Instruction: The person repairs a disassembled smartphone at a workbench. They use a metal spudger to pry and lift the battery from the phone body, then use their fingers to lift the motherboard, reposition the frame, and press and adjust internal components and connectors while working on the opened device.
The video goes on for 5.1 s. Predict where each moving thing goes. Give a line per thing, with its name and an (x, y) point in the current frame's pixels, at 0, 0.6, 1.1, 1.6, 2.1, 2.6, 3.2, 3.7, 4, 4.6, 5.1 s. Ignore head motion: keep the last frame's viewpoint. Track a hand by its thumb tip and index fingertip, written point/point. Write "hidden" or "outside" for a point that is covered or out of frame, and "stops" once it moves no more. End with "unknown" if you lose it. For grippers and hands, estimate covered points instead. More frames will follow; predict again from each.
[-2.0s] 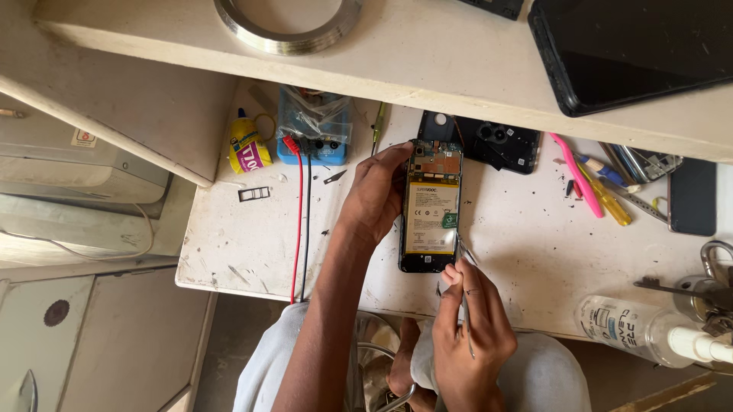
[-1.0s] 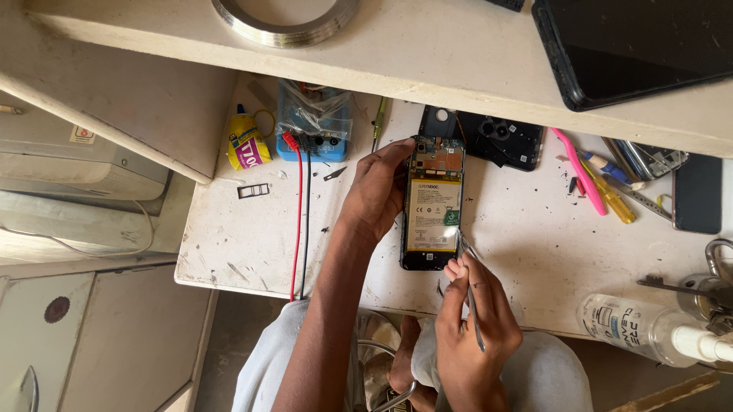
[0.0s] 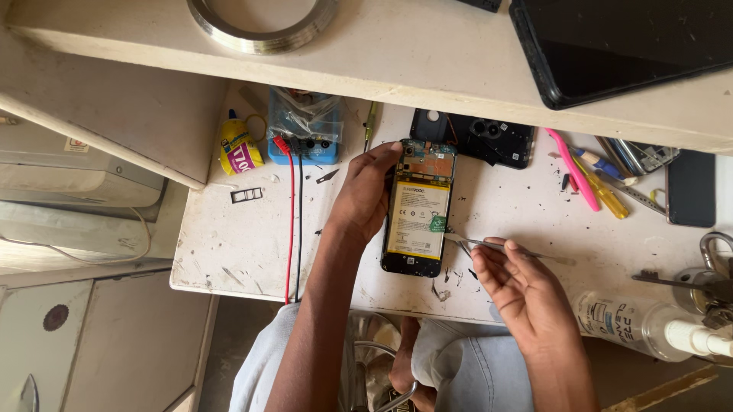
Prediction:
yellow-edged phone battery: (418, 221) (417, 222) (407, 221) (387, 216) (388, 214) (393, 212) (511, 208) (510, 222) (509, 217) (509, 210) (522, 214)
metal spudger: (510, 250) (496, 246) (472, 244) (454, 239) (476, 240) (409, 250) (551, 244) (514, 253) (507, 252) (498, 231) (451, 204)
right hand: (513, 241)/(489, 244) (506, 243)/(485, 244) (486, 239)/(466, 241) (465, 235)/(440, 234) (480, 231)/(458, 240) (371, 257)/(393, 228) (533, 243)/(528, 237) (505, 254)/(515, 251) (498, 249)/(509, 253) (488, 227)/(497, 240) (433, 199)/(440, 215)

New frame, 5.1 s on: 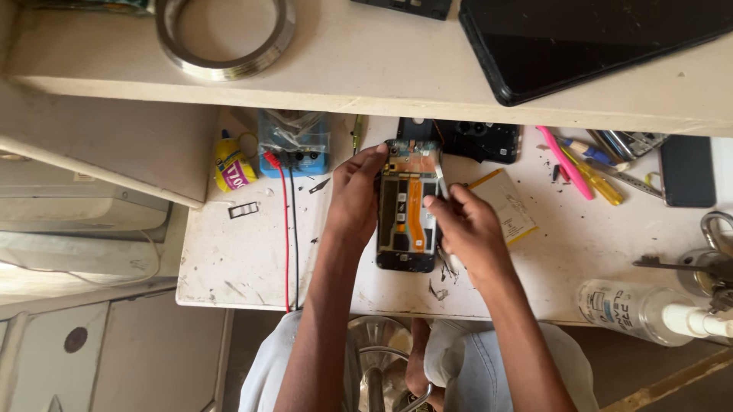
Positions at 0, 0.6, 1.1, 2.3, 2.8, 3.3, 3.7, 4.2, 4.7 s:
opened smartphone frame: (409, 207) (443, 178) (449, 178) (433, 180) (425, 183) (421, 184) stops
metal spudger: (447, 204) (487, 189) (494, 191) (482, 189) (473, 190) stops
copper-shielded phone motherboard: (412, 158) (467, 133) (476, 132) (450, 135) (436, 138) (432, 140) (433, 140) (432, 142) (426, 144)
left hand: (380, 147)/(399, 152) (400, 164)/(417, 155) (414, 177)/(423, 152) (405, 149)/(416, 167) (406, 151)/(413, 170) (405, 150)/(405, 172) (405, 150)/(412, 167) (399, 149)/(415, 163) (393, 152)/(405, 168)
right hand: (428, 200)/(437, 215) (470, 174)/(477, 185) (479, 172)/(486, 179) (464, 178)/(471, 192) (453, 184)/(454, 192) (448, 185)/(451, 197) stops

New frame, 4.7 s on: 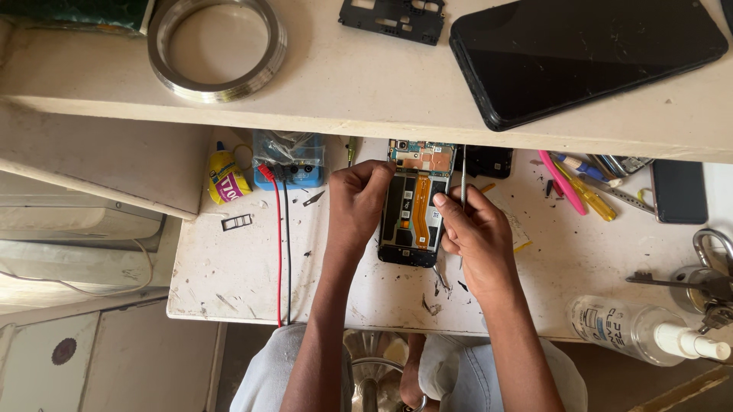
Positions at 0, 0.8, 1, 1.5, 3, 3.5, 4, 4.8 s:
left hand: (388, 164)/(401, 180) (408, 180)/(417, 176) (405, 180)/(418, 175) (393, 174)/(413, 172) (407, 179)/(413, 178) (403, 184)/(412, 179) (396, 182)/(409, 179) (390, 177)/(408, 175)

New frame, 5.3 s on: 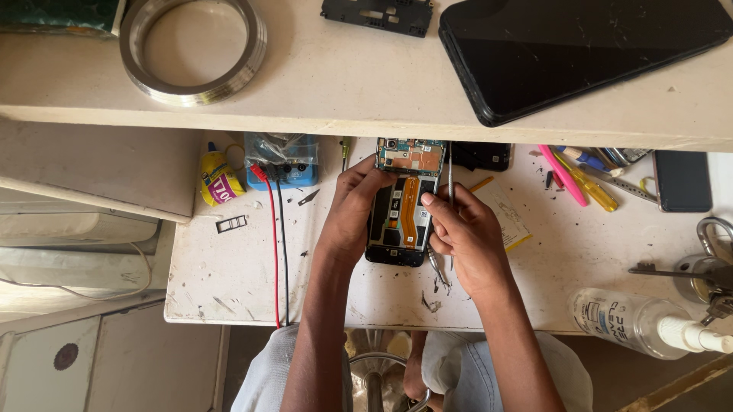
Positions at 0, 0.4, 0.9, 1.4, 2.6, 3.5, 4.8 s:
metal spudger: (451, 205) (451, 205) (451, 205) (453, 205) (457, 192) (537, 181) (474, 198)
right hand: (428, 200)/(431, 208) (427, 200)/(433, 212) (427, 200)/(433, 210) (431, 198)/(436, 208) (446, 187)/(439, 197) (529, 178)/(506, 168) (462, 186)/(451, 167)

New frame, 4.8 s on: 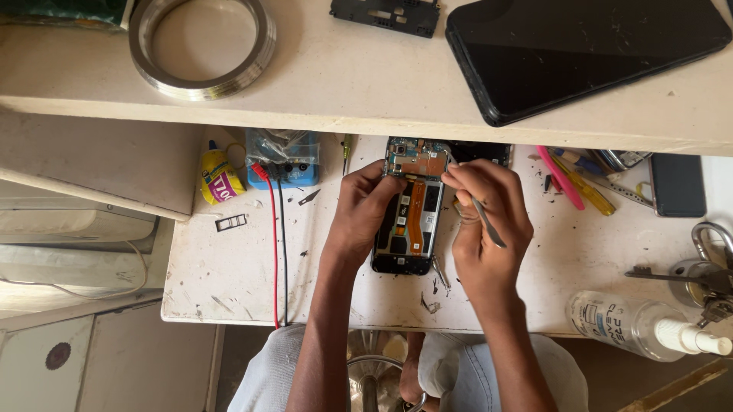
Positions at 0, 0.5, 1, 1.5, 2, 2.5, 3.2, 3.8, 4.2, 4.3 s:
metal spudger: (474, 200) (546, 172) (532, 180) (495, 187) (489, 191) (475, 207) (433, 229) (422, 236) (428, 234) (432, 229)
copper-shielded phone motherboard: (417, 159) (426, 173) (405, 151) (407, 155) (408, 156) (400, 149) (391, 148) (391, 148) (396, 147) (397, 148)
left hand: (400, 179)/(413, 179) (405, 189)/(422, 185) (390, 173)/(404, 164) (398, 172)/(412, 172) (389, 179)/(406, 177) (387, 170)/(394, 169) (383, 168)/(391, 164) (385, 166)/(394, 161) stops
right hand: (462, 188)/(451, 169) (534, 167)/(506, 163) (520, 175)/(497, 170) (478, 182)/(461, 178) (470, 187)/(456, 191) (448, 195)/(441, 181) (417, 216)/(417, 197) (409, 220)/(412, 203) (413, 215)/(415, 197) (416, 213)/(418, 196)

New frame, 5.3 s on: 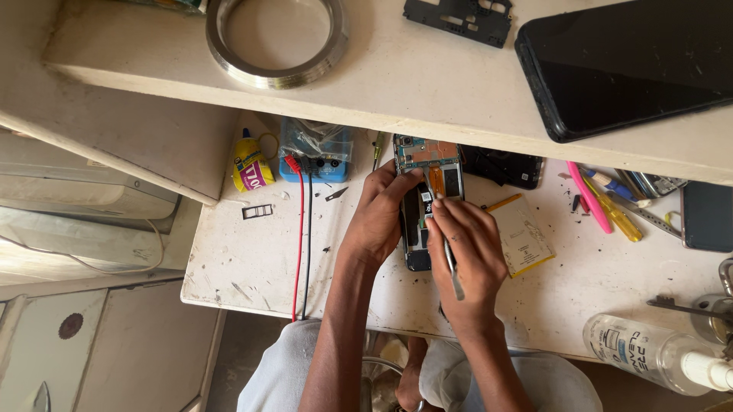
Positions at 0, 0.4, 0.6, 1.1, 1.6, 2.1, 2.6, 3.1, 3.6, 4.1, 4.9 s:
opened smartphone frame: (433, 204) (430, 201) (424, 200) (429, 201) (426, 202) (421, 200) (425, 209) (433, 230) stops
metal spudger: (447, 243) (440, 243) (436, 229) (444, 225) (450, 226) (506, 212) (489, 235) hidden hidden hidden (497, 249)
copper-shielded phone motherboard: (426, 152) (420, 148) (413, 147) (424, 150) (421, 151) (415, 152) (421, 161) (450, 182) (457, 184) (456, 185) (478, 178)
left hand: (417, 170)/(428, 169) (410, 165)/(419, 158) (404, 164)/(413, 158) (413, 168)/(420, 164) (412, 171)/(422, 160) (406, 170)/(414, 163) (410, 181)/(421, 173) (424, 201)/(440, 197) (430, 201)/(443, 202) (430, 202)/(444, 201) (429, 196)/(439, 199)
right hand: (427, 221)/(435, 201) (428, 244)/(435, 221) (434, 245)/(434, 223) (448, 236)/(449, 215) (453, 237)/(455, 220) (522, 229)/(521, 221) (485, 227)/(490, 216) (454, 205)/(472, 164) (460, 206)/(471, 166) (457, 210)/(471, 172) (477, 206)/(492, 170)

